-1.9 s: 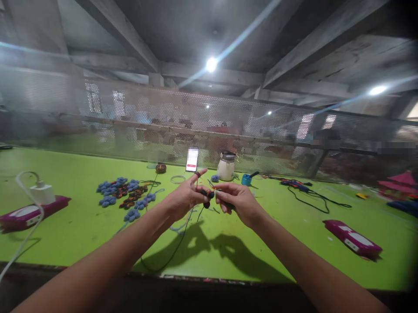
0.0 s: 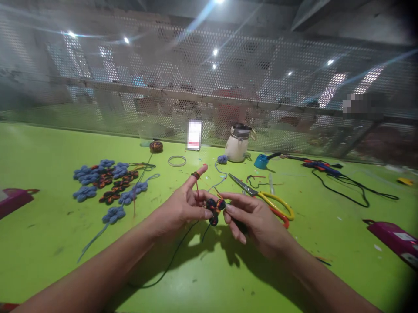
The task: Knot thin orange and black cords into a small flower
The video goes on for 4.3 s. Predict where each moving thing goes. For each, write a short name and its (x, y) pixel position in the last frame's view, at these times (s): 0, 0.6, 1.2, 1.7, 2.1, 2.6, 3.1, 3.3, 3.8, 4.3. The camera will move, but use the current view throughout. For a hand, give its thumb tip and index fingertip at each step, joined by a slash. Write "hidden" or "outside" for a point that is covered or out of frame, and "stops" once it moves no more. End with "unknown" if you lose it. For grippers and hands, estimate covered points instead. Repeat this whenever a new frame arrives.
orange and black cord flower: (215, 210) (214, 208) (211, 209) (208, 210) (207, 211) stops
left hand: (216, 215)/(206, 169) (209, 210)/(207, 171) (214, 204)/(208, 174) (216, 208)/(209, 173) (215, 206)/(208, 174) (216, 209)/(210, 174) (216, 209)/(212, 176) (217, 209)/(212, 177) (217, 215)/(214, 176) (215, 213)/(214, 178)

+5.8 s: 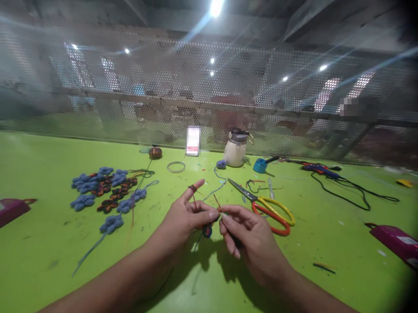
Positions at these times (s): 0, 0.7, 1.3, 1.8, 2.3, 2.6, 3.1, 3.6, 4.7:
orange and black cord flower: (208, 226) (199, 223) (195, 220) (190, 219) (198, 226) (205, 222) (196, 226) (193, 228) (205, 234)
green-handled crochet hook: (227, 225) (231, 217) (233, 217) (233, 217) (230, 218) (230, 219) (230, 216) (226, 221) (229, 215)
left hand: (220, 211)/(202, 180) (214, 210)/(203, 180) (209, 205)/(201, 177) (205, 204)/(201, 178) (216, 213)/(212, 180) (217, 217)/(226, 190) (212, 212)/(215, 183) (209, 213)/(218, 194) (216, 224)/(218, 188)
right hand: (222, 216)/(218, 212) (225, 219)/(219, 215) (230, 219)/(221, 214) (229, 220)/(220, 216) (222, 221)/(219, 218) (222, 217)/(219, 217) (227, 219)/(222, 216) (226, 224)/(222, 224) (224, 217)/(217, 205)

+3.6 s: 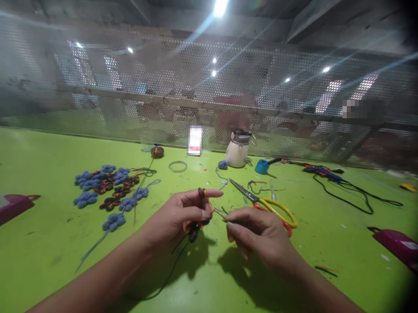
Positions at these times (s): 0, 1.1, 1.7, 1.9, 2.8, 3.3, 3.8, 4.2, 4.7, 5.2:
orange and black cord flower: (196, 228) (207, 234) (209, 236) (209, 220) (213, 221) (213, 221) (215, 222) (216, 226) (220, 226) (217, 227)
green-handled crochet hook: (229, 222) (232, 216) (230, 221) (230, 219) (235, 219) (236, 219) (235, 217) (231, 214) (232, 213) (229, 217)
left hand: (212, 213)/(221, 194) (219, 225)/(221, 188) (218, 225)/(224, 188) (214, 220)/(230, 196) (217, 225)/(220, 192) (217, 226)/(221, 192) (219, 226)/(222, 194) (222, 229)/(227, 204) (224, 228)/(225, 197) (218, 229)/(223, 198)
right hand: (228, 225)/(225, 224) (227, 217)/(219, 206) (222, 220)/(215, 209) (222, 218)/(215, 209) (229, 211)/(223, 202) (230, 213)/(222, 203) (227, 215)/(222, 203) (223, 219)/(219, 203) (223, 216)/(220, 202) (220, 221)/(215, 207)

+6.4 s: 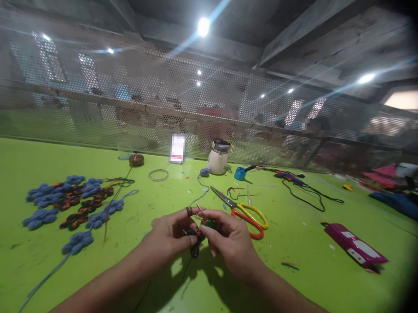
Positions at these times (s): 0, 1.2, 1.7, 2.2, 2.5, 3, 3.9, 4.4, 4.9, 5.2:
orange and black cord flower: (196, 240) (198, 244) (193, 237) (196, 243) (198, 248) (196, 244) (189, 241) (196, 240) (187, 239) (190, 238)
green-handled crochet hook: (209, 223) (211, 225) (207, 224) (210, 228) (213, 226) (209, 225) (204, 229) (210, 224) (198, 223) (204, 221)
left hand: (203, 239)/(208, 213) (201, 247)/(205, 211) (201, 235)/(203, 211) (202, 247)/(209, 218) (200, 250)/(209, 214) (199, 245)/(208, 211) (191, 240)/(204, 214) (197, 240)/(203, 207) (195, 238)/(203, 208) (194, 236)/(201, 208)
right hand: (200, 227)/(198, 217) (202, 229)/(199, 223) (198, 231)/(198, 221) (202, 235)/(200, 227) (205, 236)/(204, 226) (203, 228)/(201, 223) (198, 230)/(195, 224) (202, 221)/(200, 219) (193, 221)/(195, 222) (194, 224)/(198, 225)

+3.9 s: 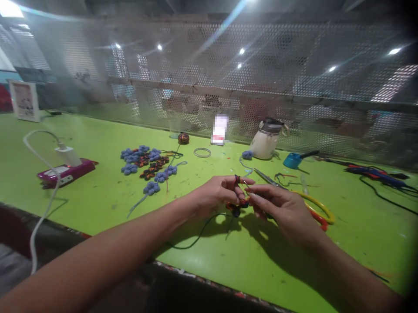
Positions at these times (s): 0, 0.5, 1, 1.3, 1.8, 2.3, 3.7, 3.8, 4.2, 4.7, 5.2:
orange and black cord flower: (239, 206) (247, 206) (238, 203) (239, 204) (243, 213) (245, 212) (244, 199) stops
green-handled crochet hook: (256, 198) (263, 196) (250, 192) (255, 192) (263, 200) (264, 198) (265, 193) stops
left hand: (242, 205)/(256, 185) (251, 204)/(255, 179) (248, 203)/(254, 180) (245, 203)/(251, 181) (246, 214)/(261, 191) (249, 213)/(262, 187) (252, 202)/(255, 181) (252, 201)/(255, 180) (250, 199)/(255, 179) (250, 196)/(253, 178) (246, 198)/(253, 175)
right hand: (251, 198)/(246, 193) (254, 190)/(251, 189) (246, 188)/(246, 191) (245, 192)/(247, 195) (255, 203)/(255, 207) (256, 199)/(256, 203) (261, 192)/(256, 190) (261, 191)/(255, 189) (261, 192)/(254, 188) stops

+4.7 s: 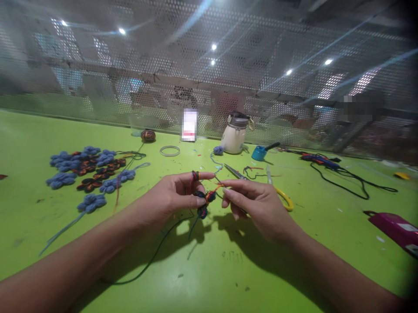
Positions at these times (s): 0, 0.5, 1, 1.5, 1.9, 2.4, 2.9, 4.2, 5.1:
orange and black cord flower: (204, 202) (202, 203) (200, 203) (200, 206) (201, 208) (202, 210) (200, 214) (203, 211) (204, 209)
green-handled crochet hook: (229, 194) (228, 194) (226, 192) (225, 193) (224, 199) (228, 207) (231, 211) (215, 207) (216, 203)
left hand: (209, 200)/(215, 176) (206, 202)/(215, 173) (208, 201)/(216, 175) (207, 205)/(217, 175) (208, 208)/(217, 178) (206, 210)/(218, 187) (205, 211)/(218, 194) (208, 209)/(213, 194) (207, 208)/(215, 186)
right hand: (223, 191)/(217, 185) (222, 193)/(215, 186) (223, 195)/(215, 186) (221, 195)/(212, 186) (222, 202)/(211, 192) (224, 211)/(209, 205) (230, 214)/(211, 214) (236, 216)/(213, 212) (236, 210)/(214, 205)

